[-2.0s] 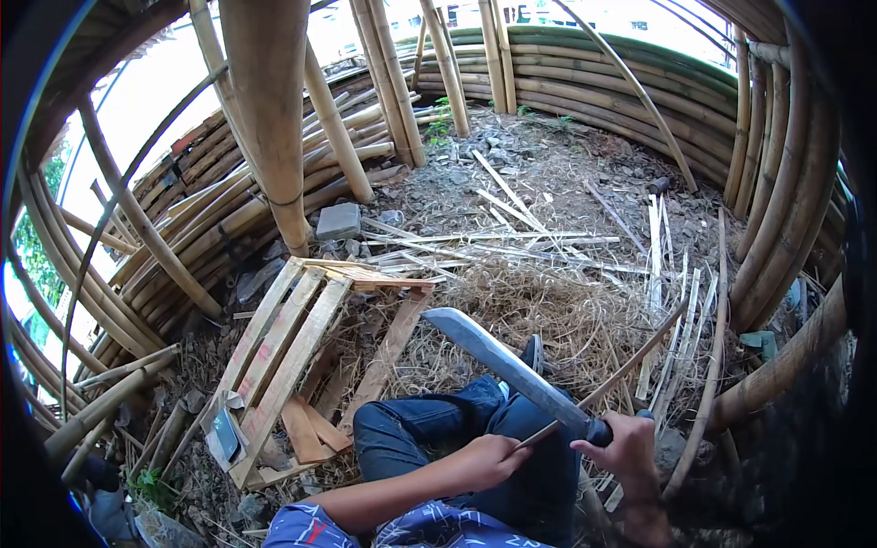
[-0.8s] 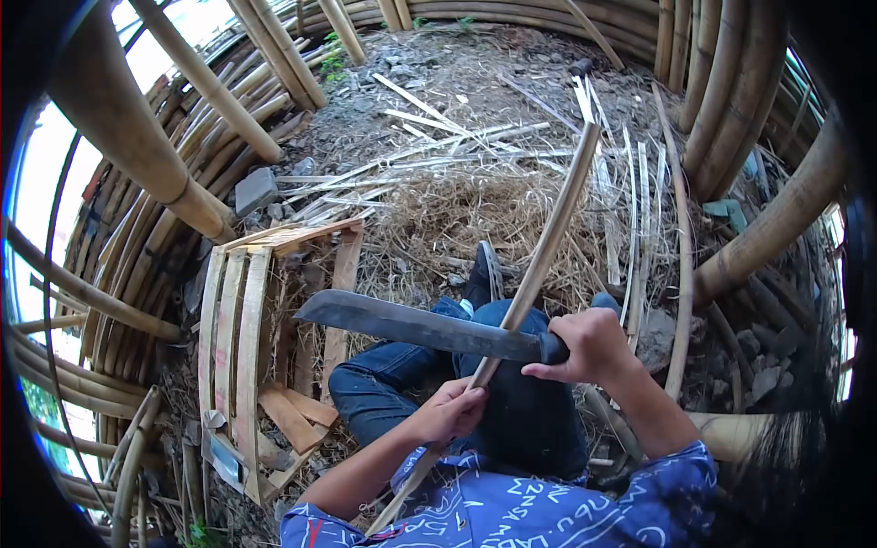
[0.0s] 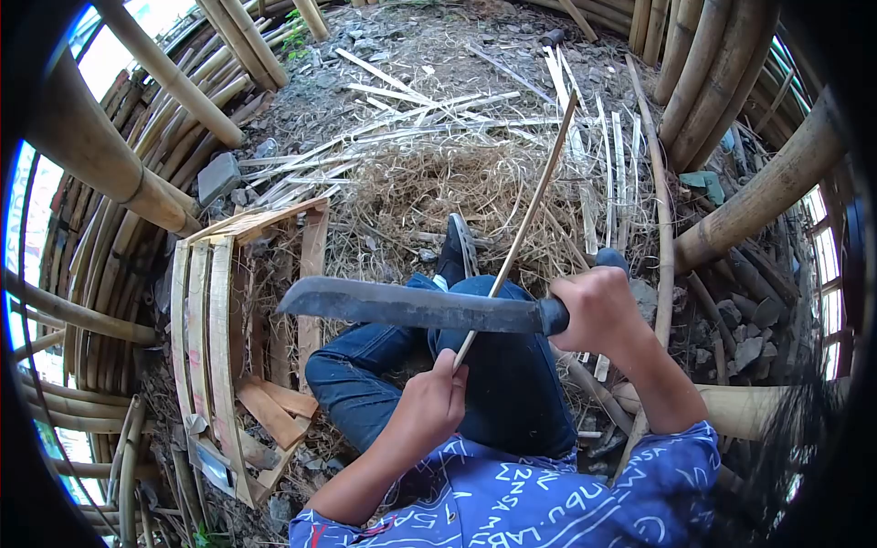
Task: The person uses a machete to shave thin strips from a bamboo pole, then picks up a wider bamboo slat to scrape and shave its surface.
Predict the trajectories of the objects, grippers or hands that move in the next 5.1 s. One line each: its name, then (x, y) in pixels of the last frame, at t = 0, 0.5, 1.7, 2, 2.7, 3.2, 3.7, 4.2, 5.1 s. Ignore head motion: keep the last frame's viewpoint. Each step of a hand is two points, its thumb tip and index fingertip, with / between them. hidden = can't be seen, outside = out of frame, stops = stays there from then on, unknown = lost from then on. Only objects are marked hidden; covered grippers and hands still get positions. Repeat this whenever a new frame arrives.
machete with dark handle: (445, 310) (478, 252) (531, 134) (446, 288) (534, 177) (628, 156) (442, 308) (480, 235) (464, 271)
long flat bamboo strip: (495, 288) (491, 287) (490, 288) (505, 266) (522, 291) (499, 280) (506, 276) (504, 280) (505, 294)
left hand: (462, 365)/(454, 368) (458, 372)/(449, 373) (460, 380)/(453, 381) (465, 371)/(458, 374) (472, 378)/(468, 379) (471, 356)/(466, 383) (473, 346)/(469, 359) (476, 349)/(468, 359) (470, 365)/(463, 363)
right hand: (551, 319)/(565, 302) (583, 265)/(592, 251) (609, 199)/(618, 195) (553, 284)/(563, 271) (603, 227)/(612, 224) (595, 266)/(599, 272) (547, 309)/(559, 293) (589, 248)/(594, 234) (567, 285)/(580, 274)

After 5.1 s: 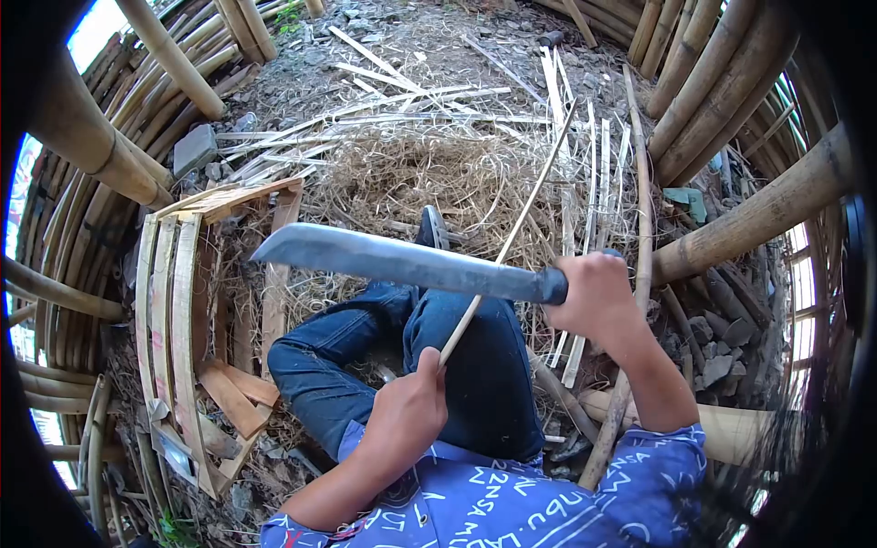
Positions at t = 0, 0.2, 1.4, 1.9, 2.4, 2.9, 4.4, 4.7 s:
machete with dark handle: (438, 270) (445, 256) (461, 211) (547, 133) (459, 221) (450, 217) (525, 140) (434, 262)
long flat bamboo strip: (480, 299) (480, 293) (477, 284) (473, 285) (479, 282) (473, 279) (471, 294) (473, 300)
right hand: (546, 295)/(560, 284) (561, 277)/(571, 267) (571, 238)/(578, 229) (619, 197)/(623, 192) (563, 265)/(574, 254) (561, 244)/(569, 236) (592, 218)/(600, 220) (551, 289)/(555, 278)

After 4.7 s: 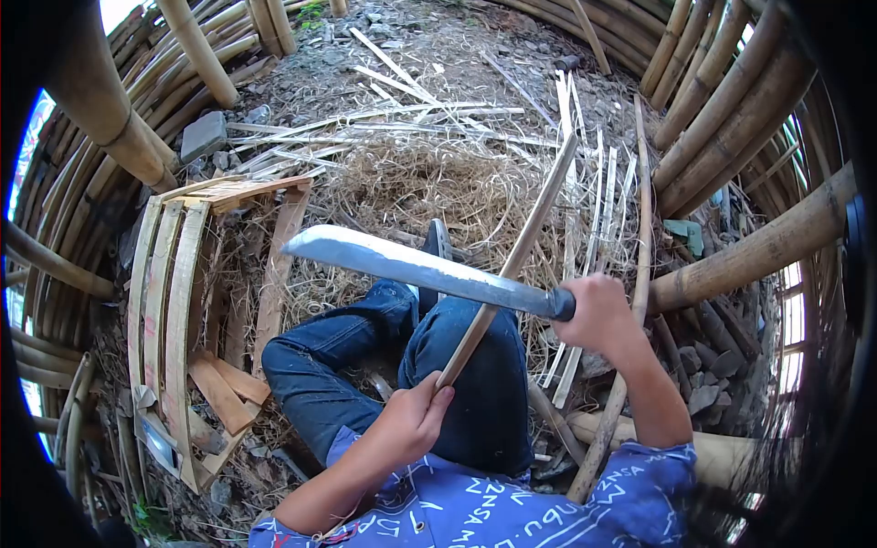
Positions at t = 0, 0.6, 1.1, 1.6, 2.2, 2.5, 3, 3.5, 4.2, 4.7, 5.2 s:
machete with dark handle: (447, 277) (489, 217) (476, 240) (582, 153) (568, 284) (612, 207) (457, 239) (479, 204) (506, 181) (516, 173) (443, 256)
long flat bamboo strip: (484, 318) (495, 302) (495, 306) (498, 317) (479, 287) (478, 292) (474, 300) (474, 293) (470, 293) (477, 290) (478, 295)
left hand: (451, 385)/(447, 392) (451, 384)/(446, 386) (456, 388)/(447, 387) (447, 395)/(439, 394) (433, 356)/(440, 395) (434, 355)/(424, 395) (446, 362)/(435, 401) (444, 363)/(436, 402) (441, 362)/(436, 401) (446, 363)/(440, 400) (448, 360)/(444, 397)
right hand: (558, 312)/(562, 302) (577, 287)/(582, 284) (580, 276)/(584, 270) (631, 225)/(636, 225) (558, 318)/(562, 325) (560, 299)/(566, 314) (559, 280)/(565, 272) (571, 246)/(575, 240) (572, 240)/(577, 239) (576, 231)/(580, 231) (544, 283)/(547, 267)

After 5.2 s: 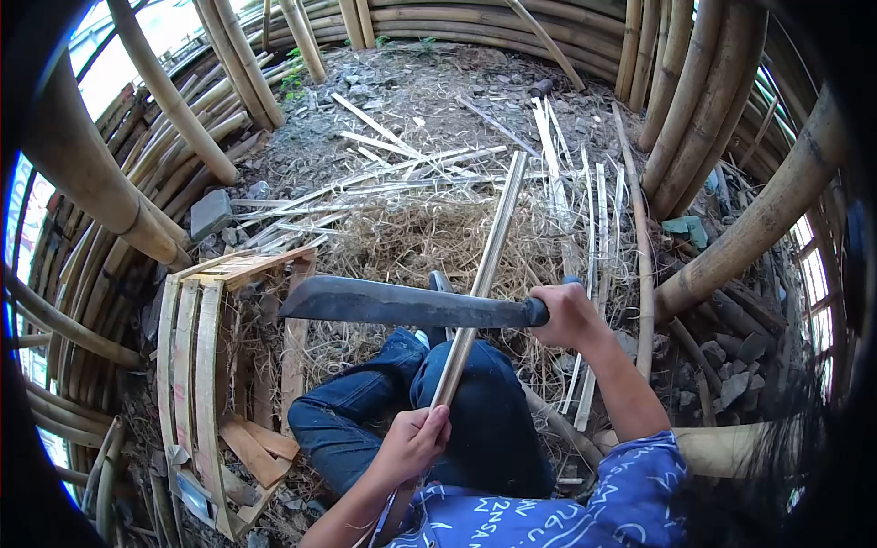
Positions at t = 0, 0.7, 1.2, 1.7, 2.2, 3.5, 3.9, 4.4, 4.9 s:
machete with dark handle: (432, 308) (472, 244) (517, 180) (517, 171) (544, 223) (451, 329) (545, 206) (530, 186) (574, 214)
long flat bamboo strip: (463, 340) (469, 334) (472, 334) (474, 335) (494, 349) (504, 337) (499, 342) (496, 329) (489, 341)
left hand: (443, 401)/(444, 434) (449, 407)/(447, 439) (450, 408)/(446, 441) (449, 410)/(448, 440) (457, 419)/(453, 446) (463, 407)/(444, 408) (459, 408)/(438, 412) stops
right hand: (531, 317)/(531, 302) (549, 273)/(552, 272) (563, 244)/(566, 246) (567, 235)/(574, 236) (558, 266)/(564, 273) (548, 368)/(554, 356) (595, 275)/(603, 272) (584, 247)/(589, 246) (582, 267)/(587, 273)

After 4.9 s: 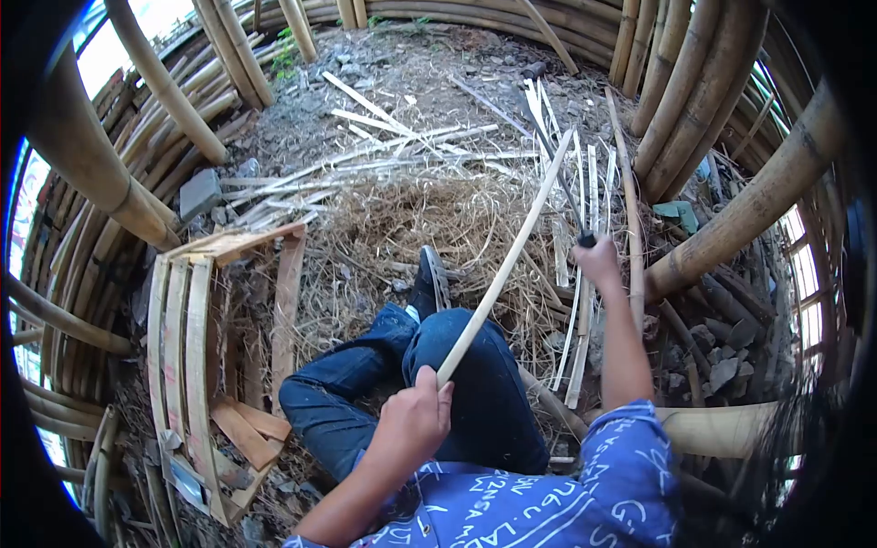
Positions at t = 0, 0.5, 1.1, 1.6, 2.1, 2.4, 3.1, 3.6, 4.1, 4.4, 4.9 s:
machete with dark handle: (566, 189) (562, 187) (578, 194) (582, 202) (579, 204) (428, 266) (417, 296) (458, 229) (411, 279) (409, 293) (463, 214)
long flat bamboo strip: (482, 310) (468, 320) (474, 336) (479, 347) (479, 347) (464, 319) (465, 319) (462, 311) (470, 309) (462, 305) (463, 290)
left hand: (449, 381)/(429, 386) (435, 365)/(432, 399) (430, 417)/(435, 395) (355, 460)/(396, 455) (396, 484)/(401, 483) (408, 457)/(401, 462) (413, 460)/(412, 467) (411, 462)/(410, 470) (417, 457)/(416, 473) stops
right hand: (574, 242)/(579, 248) (501, 289)/(515, 303) (495, 275)/(516, 283) (521, 268)/(530, 272) (530, 277)/(542, 287) (514, 352)/(525, 348) (531, 320)/(535, 307) (549, 269)/(552, 260) (515, 321)/(521, 310) (519, 321)/(527, 307) (545, 281)/(551, 276)

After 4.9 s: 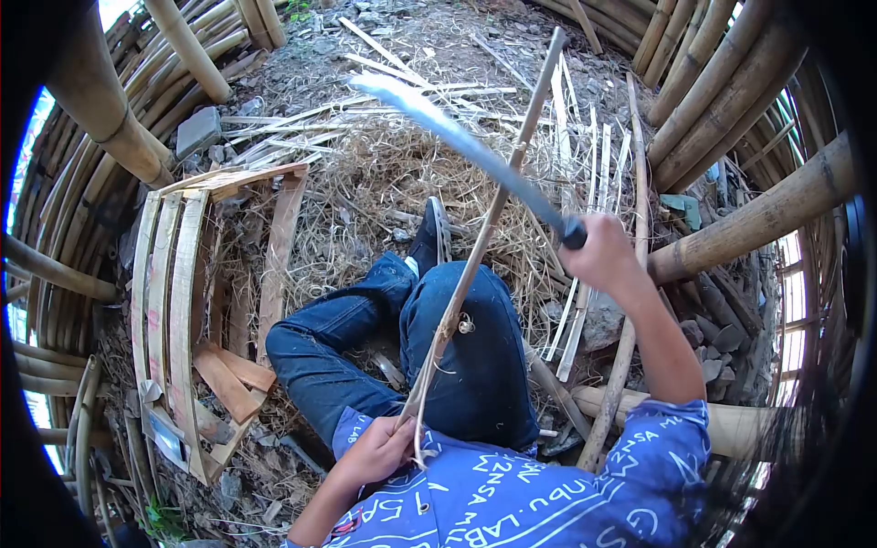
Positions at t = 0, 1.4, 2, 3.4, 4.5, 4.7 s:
machete with dark handle: (491, 163) (480, 183) (439, 206) (528, 106) (539, 116) (481, 183)
long flat bamboo strip: (481, 242) (495, 253) (482, 244) (490, 239) stops
left hand: (418, 415)/(417, 443) (426, 420)/(423, 426) (421, 412)/(411, 440) (427, 415)/(417, 442) stops
right hand: (567, 244)/(573, 240) (572, 257)/(573, 247) (552, 257)/(553, 249) (585, 186)/(592, 187) (593, 205)/(602, 199) (578, 229)/(587, 215)

